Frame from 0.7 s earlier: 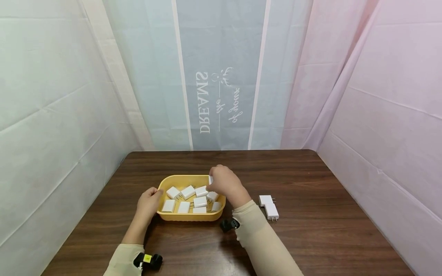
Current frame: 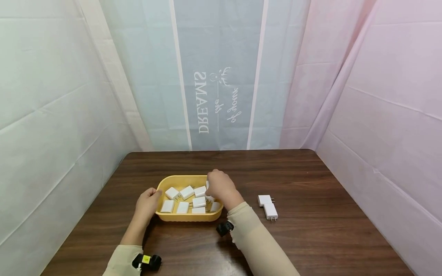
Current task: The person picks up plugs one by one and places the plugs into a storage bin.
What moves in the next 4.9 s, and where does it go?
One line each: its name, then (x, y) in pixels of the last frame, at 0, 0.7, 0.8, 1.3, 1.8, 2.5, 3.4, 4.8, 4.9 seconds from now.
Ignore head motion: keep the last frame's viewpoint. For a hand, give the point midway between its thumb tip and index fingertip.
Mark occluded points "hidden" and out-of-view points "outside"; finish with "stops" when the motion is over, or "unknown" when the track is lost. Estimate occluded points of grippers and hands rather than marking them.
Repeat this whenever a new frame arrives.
right hand: (210, 191) (209, 191) (208, 191) (209, 190) (208, 189) (207, 189) (204, 184) (242, 188) (245, 188)

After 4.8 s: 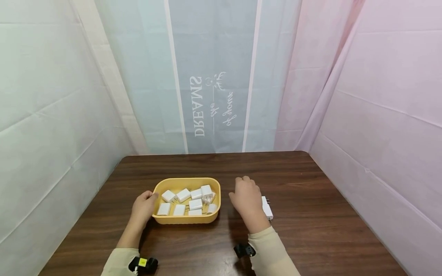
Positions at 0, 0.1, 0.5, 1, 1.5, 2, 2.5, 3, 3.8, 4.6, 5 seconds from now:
white plug adapter: (264, 199) (264, 199) (262, 199) (259, 199) (256, 199) (256, 199) (256, 199) (256, 199) (255, 196) (250, 195) (246, 195)
right hand: (237, 190) (240, 189) (251, 191) (258, 193) (263, 198) (263, 201) (263, 203) (263, 204) (261, 201) (254, 199) (248, 197)

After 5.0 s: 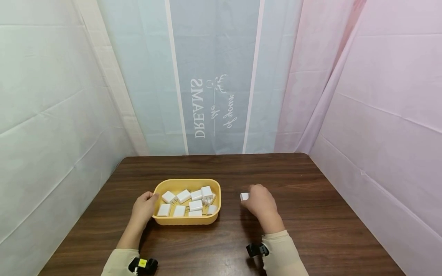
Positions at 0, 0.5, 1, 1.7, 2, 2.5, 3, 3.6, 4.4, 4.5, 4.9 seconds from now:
white plug adapter: (245, 196) (236, 198) (226, 197) (209, 200) (203, 203) (200, 207) stops
right hand: (248, 199) (239, 201) (229, 200) (215, 205) (209, 209) (206, 213) (202, 215) (201, 216) (198, 211) stops

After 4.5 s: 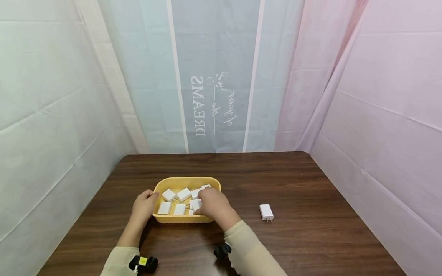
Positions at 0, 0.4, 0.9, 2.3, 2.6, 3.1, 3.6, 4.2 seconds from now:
right hand: (198, 209) (198, 207) (201, 204) (220, 204) (232, 204) (253, 202) (265, 207) (270, 214)

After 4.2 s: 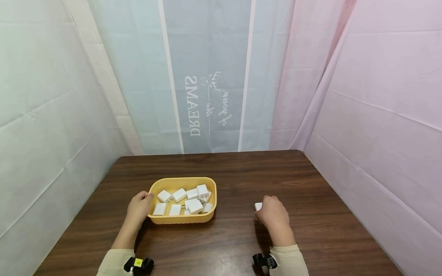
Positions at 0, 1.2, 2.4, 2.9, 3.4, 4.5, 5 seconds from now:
white plug adapter: (259, 206) (258, 207) (248, 202) (242, 198) (234, 195) (217, 192) (209, 193)
right hand: (265, 212) (263, 211) (252, 204) (245, 201) (237, 197) (219, 195) (211, 197)

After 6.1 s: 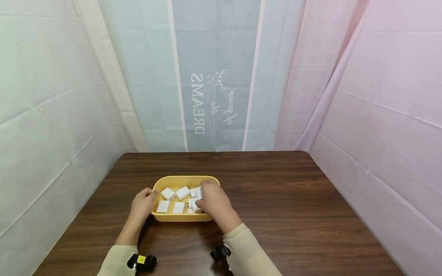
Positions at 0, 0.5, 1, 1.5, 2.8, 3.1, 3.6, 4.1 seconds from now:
white plug adapter: (199, 193) (193, 194) (186, 194) (182, 193) (180, 193) (180, 194) (181, 196) (183, 194)
right hand: (201, 197) (195, 197) (189, 198) (185, 198) (183, 200) (183, 200) (185, 199) (189, 196)

